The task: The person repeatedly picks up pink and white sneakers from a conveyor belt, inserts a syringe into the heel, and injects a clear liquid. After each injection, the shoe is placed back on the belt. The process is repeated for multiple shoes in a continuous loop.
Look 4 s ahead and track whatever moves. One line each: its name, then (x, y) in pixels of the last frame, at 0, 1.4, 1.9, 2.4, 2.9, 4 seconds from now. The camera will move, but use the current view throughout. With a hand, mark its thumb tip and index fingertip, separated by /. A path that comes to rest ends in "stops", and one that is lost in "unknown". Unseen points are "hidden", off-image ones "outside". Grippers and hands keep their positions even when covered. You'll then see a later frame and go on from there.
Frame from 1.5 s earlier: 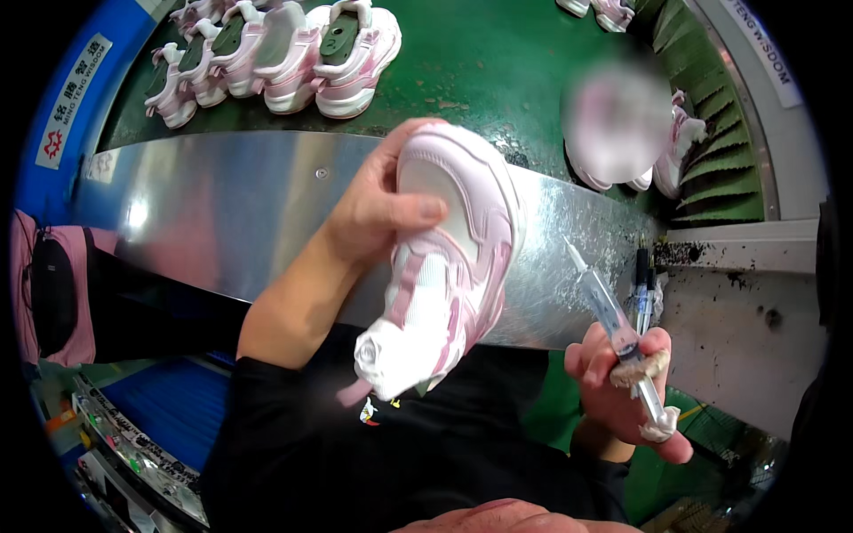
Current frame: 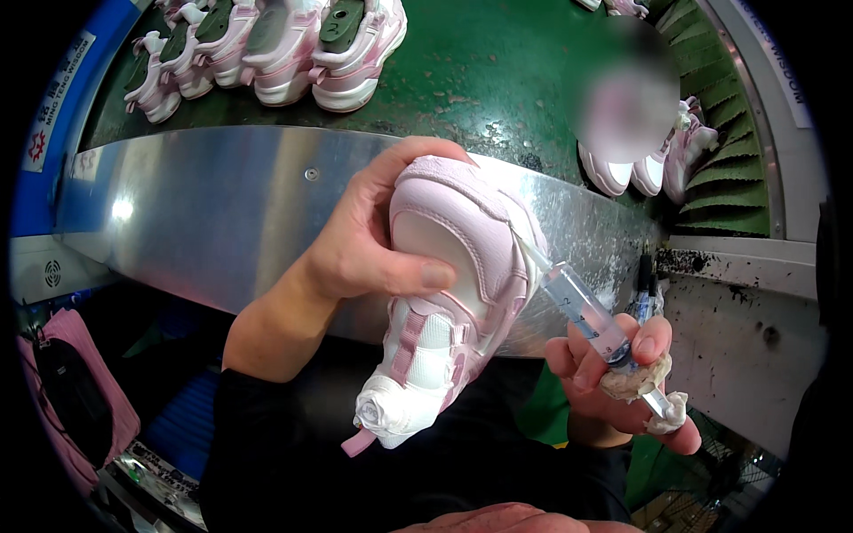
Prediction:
clear syringe with padded plunger: (596, 326) (541, 370) (536, 381) (541, 382) (533, 386) (518, 378)
pink and white sneaker: (450, 293) (420, 270) (411, 278) (405, 280) (399, 283) (394, 271)
left hand: (439, 282)/(464, 156) (369, 160)/(389, 154) (379, 142)/(406, 143) (378, 143)/(410, 146) (377, 132)/(413, 136) (357, 151)/(390, 168)
right hand: (702, 449)/(645, 347) (634, 461)/(568, 386) (632, 466)/(563, 395) (634, 461)/(574, 396) (627, 458)/(563, 398) (595, 465)/(542, 397)

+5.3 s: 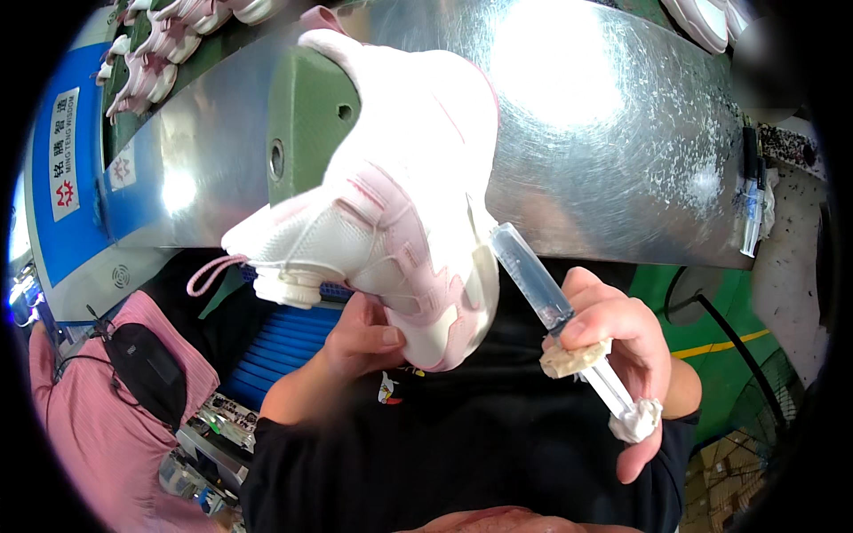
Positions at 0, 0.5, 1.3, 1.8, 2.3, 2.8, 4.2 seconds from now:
clear syringe with padded plunger: (544, 293) (602, 372) (655, 408) (654, 409) (630, 375) (678, 372) (541, 174)
pink and white sneaker: (386, 200) (409, 198) (454, 197) (468, 200) (473, 142) (458, 150) (274, 142)
left hand: (397, 343)/(430, 259) (467, 327)/(514, 273) (537, 310)/(584, 272) (562, 284)/(605, 255) (592, 236)/(641, 218) (557, 268)/(604, 232) (247, 60)/(278, 30)
right hand: (618, 493)/(567, 334) outside/(615, 424) outside/(648, 484) outside/(633, 464) (538, 477)/(592, 416) (559, 455)/(651, 408) (470, 330)/(453, 249)

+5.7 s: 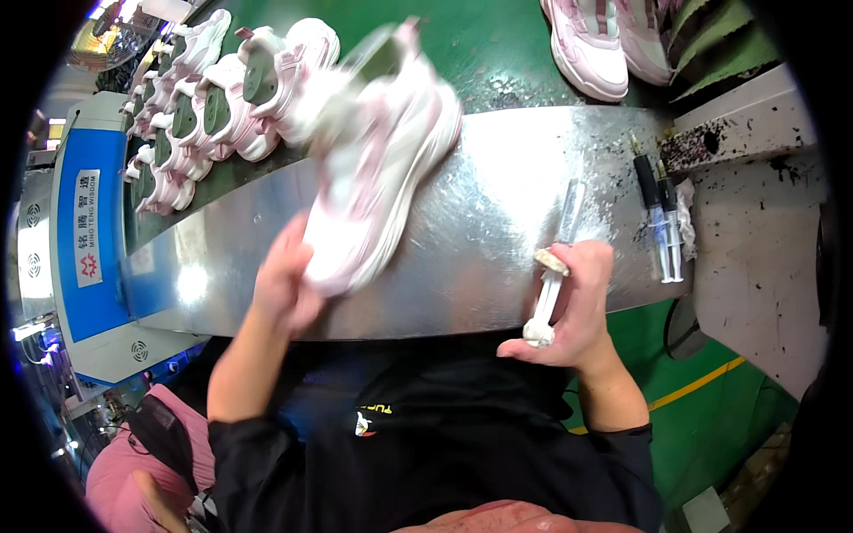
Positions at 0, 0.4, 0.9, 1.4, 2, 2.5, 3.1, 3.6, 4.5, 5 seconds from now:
clear syringe with padded plunger: (561, 253) (544, 276) (584, 286) (594, 300) (538, 323) (361, 334) (348, 342) (361, 338) (343, 324) (365, 315)
pink and white sneaker: (377, 160) (517, 20) stops
pink and white sneaker: (304, 64) (304, 64) (296, 63) (311, 238) (319, 262) (234, 319) (229, 323) (226, 317) (223, 310) (228, 303)
left hand: (308, 260)/(335, 219) (471, 72)/(459, 81) (320, 81)/(264, 60) (312, 309)/(253, 230) (290, 183)/(314, 132) (264, 305)/(278, 192) (260, 320)/(276, 203) (259, 311)/(270, 192) (251, 301)/(268, 186) (246, 286)/(267, 175)
right hand: (497, 346)/(558, 249) (498, 360)/(527, 291) (540, 402)/(587, 291) (563, 412)/(609, 293) (604, 514)/(571, 312) outside/(313, 370) outside/(289, 407) outside/(307, 404) outside/(301, 387) outside/(331, 377)

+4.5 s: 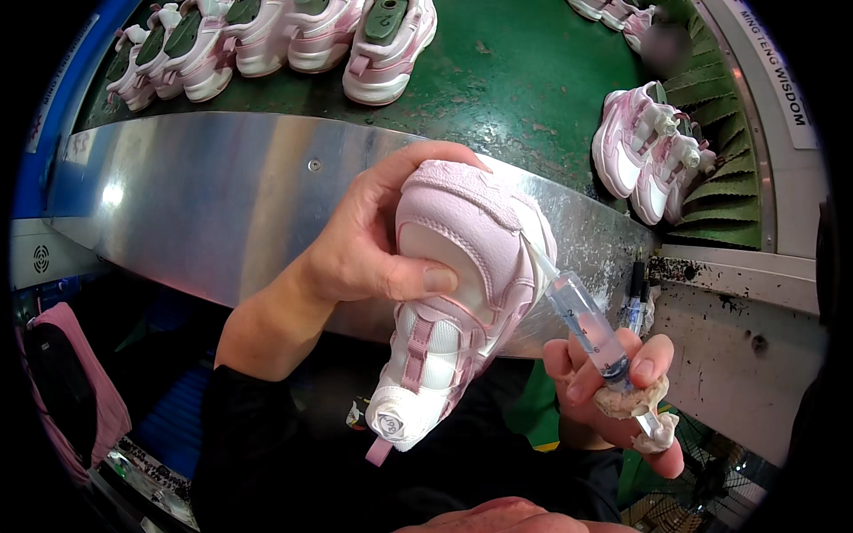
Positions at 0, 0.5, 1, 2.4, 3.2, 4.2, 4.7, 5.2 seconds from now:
clear syringe with padded plunger: (597, 336) (590, 330) (574, 335) (546, 373) (543, 380) (533, 376) (515, 352) (493, 346)
pink and white sneaker: (460, 296) (455, 286) (447, 267) (428, 273) (413, 281) (403, 272) (399, 272) (326, 279)
left hand: (444, 287)/(476, 161) (439, 265)/(466, 146) (414, 218)/(443, 128) (386, 133)/(405, 145) (391, 120)/(415, 130) (379, 130)/(410, 142) (349, 268)/(350, 206) (268, 346)/(280, 303)
right hand: (662, 482)/(650, 372) (681, 464)/(633, 368) (666, 451)/(613, 364) (641, 446)/(576, 386) (638, 443)/(572, 395) (617, 456)/(558, 393) (580, 448)/(533, 369) (536, 459)/(509, 364)

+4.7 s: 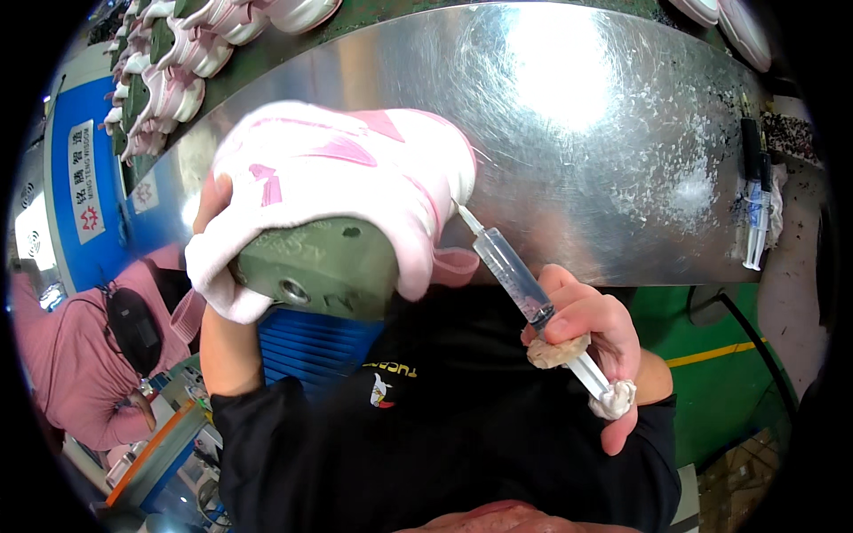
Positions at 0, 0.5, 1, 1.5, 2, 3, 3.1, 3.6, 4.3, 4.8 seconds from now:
clear syringe with padded plunger: (522, 290) (484, 282) (472, 319) (504, 408) (559, 441) (597, 449) (597, 446) (568, 397) (681, 206) (693, 204)
pink and white sneaker: (340, 207) (331, 221) (349, 223) (365, 231) (393, 228) (416, 222) (412, 213) (395, 170) (429, 48) outside
left hand: (255, 234)/(252, 168) (278, 305)/(295, 259) (358, 354)/(392, 274) (399, 354)/(445, 286) (442, 349)/(488, 308) (495, 308)/(543, 290) (495, 305)/(551, 288) (505, 268)/(585, 238) (399, 160)/(406, 90) outside
right hand: (613, 461)/(542, 326) (545, 458)/(496, 316) (539, 511)/(479, 365) outside/(496, 459) outside/(535, 517) outside/(552, 503) outside/(547, 494) (493, 479)/(523, 432) (590, 294)/(680, 203) (596, 303)/(685, 208)

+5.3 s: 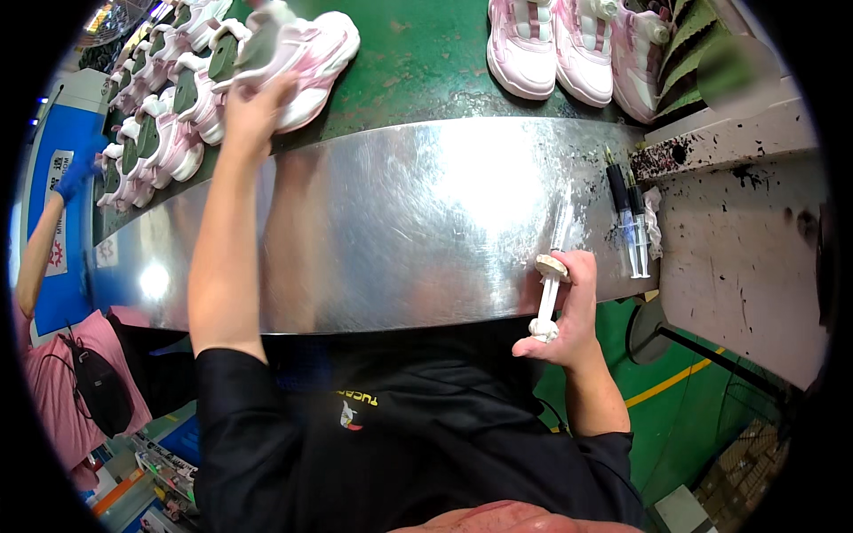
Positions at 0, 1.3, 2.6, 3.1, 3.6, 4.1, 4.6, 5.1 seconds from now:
clear syringe with padded plunger: (556, 260) (483, 281) (409, 279) (432, 291) (445, 339) (450, 349) stops
pink and white sneaker: (296, 67) (307, 268) (294, 265) (301, 245) (309, 264) (305, 270) (308, 272) (292, 270)
left hand: (292, 80)/(268, 63) (269, 256)/(287, 150) (259, 247)/(266, 144) (246, 209)/(273, 147) (246, 177)/(269, 163) (243, 174)/(275, 158) (245, 166)/(287, 150) (255, 178)/(317, 158)
right hand: (505, 353)/(554, 256) (678, 479)/(504, 304) (570, 482)/(425, 300) (587, 436)/(447, 309) (578, 454)/(453, 357) (548, 469)/(468, 369) (553, 470)/(460, 382) (564, 457)/(462, 374)

